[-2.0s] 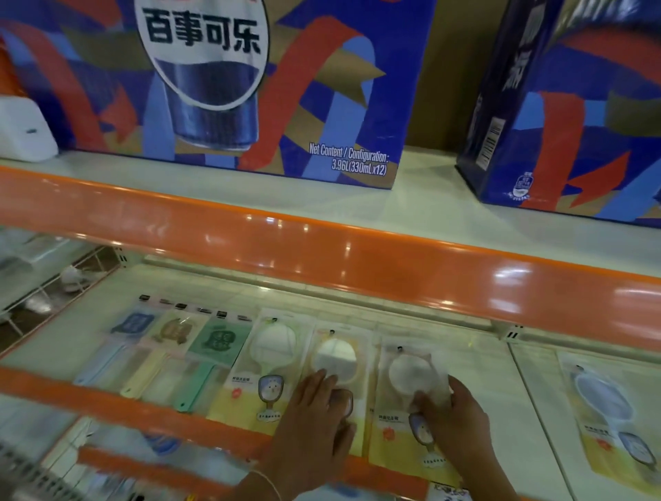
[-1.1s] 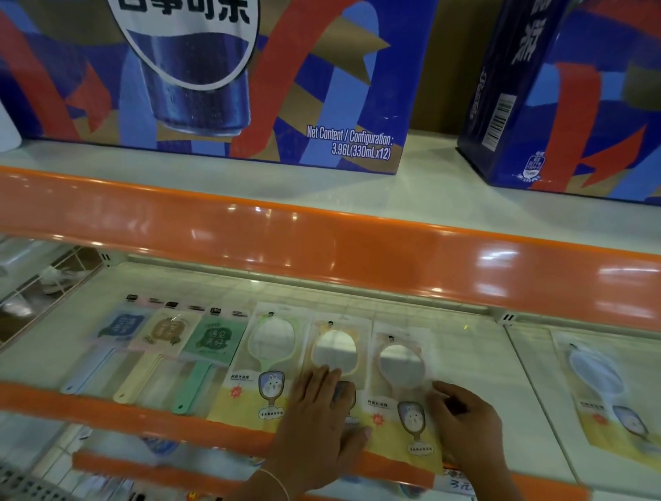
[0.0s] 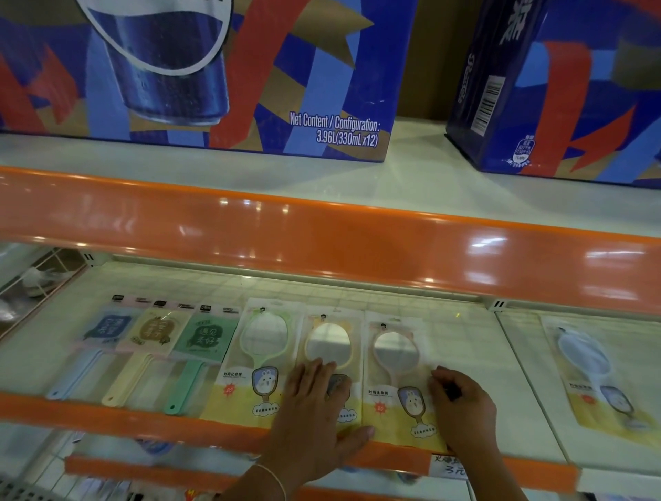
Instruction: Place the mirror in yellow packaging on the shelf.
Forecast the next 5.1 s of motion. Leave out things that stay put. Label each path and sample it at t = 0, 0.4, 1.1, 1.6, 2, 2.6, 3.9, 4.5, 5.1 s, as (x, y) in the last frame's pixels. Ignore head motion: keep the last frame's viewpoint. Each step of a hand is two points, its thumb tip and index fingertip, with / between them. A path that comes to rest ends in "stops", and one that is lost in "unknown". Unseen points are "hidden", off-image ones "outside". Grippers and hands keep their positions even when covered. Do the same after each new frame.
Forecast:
blue hand mirror in yellow packaging: (597, 380) (597, 380) (597, 380) (597, 380) (602, 380) (597, 380) (507, 404) (477, 386) (470, 387)
left hand: (370, 425)/(346, 387) (373, 426)/(349, 379) (374, 419)/(347, 389) (513, 393)/(488, 363) (605, 400)/(575, 371) (592, 379)/(594, 394) (494, 373)/(480, 381) (422, 409)/(400, 381) (418, 414)/(397, 381)
right hand: (435, 380)/(434, 372) (390, 400)/(409, 372) (406, 392)/(413, 370) (580, 399)/(584, 396) (598, 398)/(629, 391) (624, 403)/(624, 369) (519, 386)/(515, 395) (482, 375)/(494, 353) (459, 393)/(457, 361)

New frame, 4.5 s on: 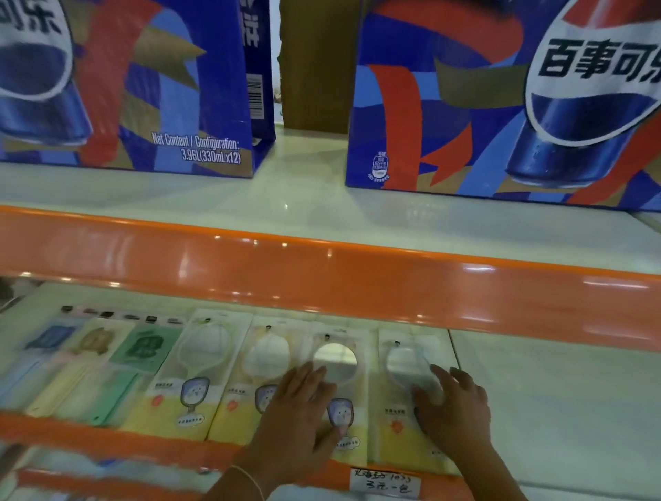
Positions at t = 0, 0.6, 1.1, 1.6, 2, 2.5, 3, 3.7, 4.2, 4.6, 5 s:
blue hand mirror in yellow packaging: (413, 398) (402, 399) stops
left hand: (344, 421)/(333, 393) (342, 427)/(331, 393) (341, 425)/(331, 390) (341, 423)/(331, 390) (340, 424)/(332, 388) (339, 424)/(333, 386) (355, 444)/(346, 398) (354, 442)/(348, 403) (322, 409)/(322, 385) (268, 407)/(266, 362) (269, 410)/(268, 373)
right hand: (414, 387)/(433, 364) (383, 405)/(394, 372) (379, 400)/(394, 372) (385, 410)/(400, 393) (386, 411)/(397, 395) (399, 413)/(399, 432) (384, 429)/(382, 390) (382, 431)/(383, 396) (378, 426)/(384, 380) (308, 413)/(328, 373) (301, 415)/(322, 374)

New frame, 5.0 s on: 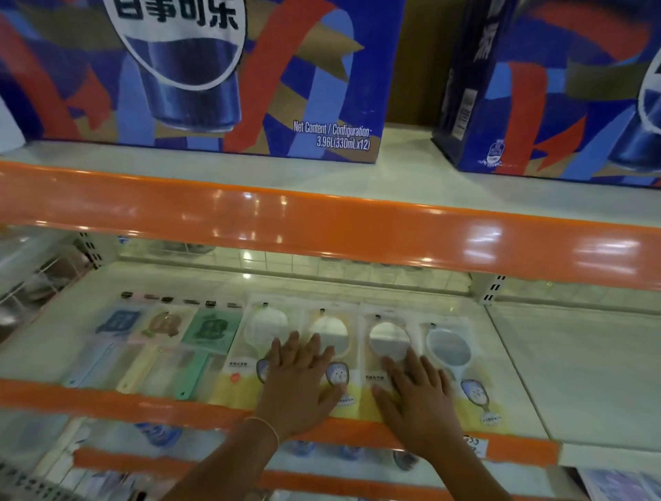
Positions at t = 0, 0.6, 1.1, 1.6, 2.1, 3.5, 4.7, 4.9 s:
left hand: (344, 384)/(331, 352) (299, 355)/(291, 321) (294, 359)/(287, 330) (263, 346)/(257, 314) (263, 354)/(261, 324) (227, 344)/(221, 327) (166, 364)/(158, 341) (147, 370)/(132, 353)
right hand: (379, 386)/(386, 351) (354, 367)/(365, 336) (322, 372)/(336, 342) (324, 370)/(335, 346) (324, 372)/(337, 346) (327, 370)/(343, 349) (327, 371)/(344, 357) (328, 371)/(344, 356)

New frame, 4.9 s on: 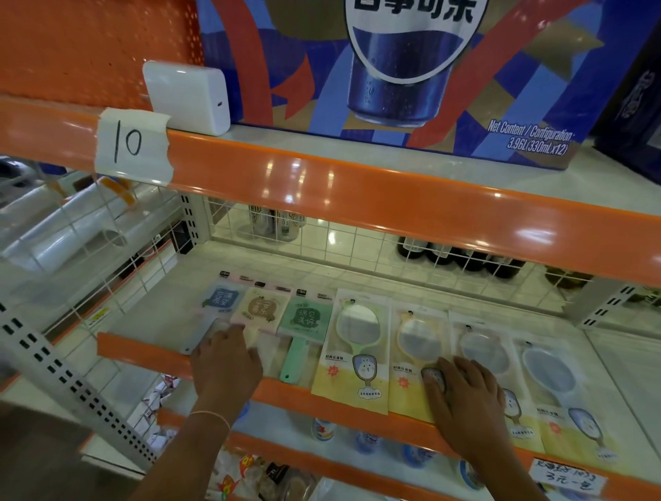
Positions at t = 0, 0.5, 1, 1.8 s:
left hand: (251, 348)/(237, 330) (255, 333)/(240, 338) (258, 329)/(240, 334) (263, 329)/(242, 337)

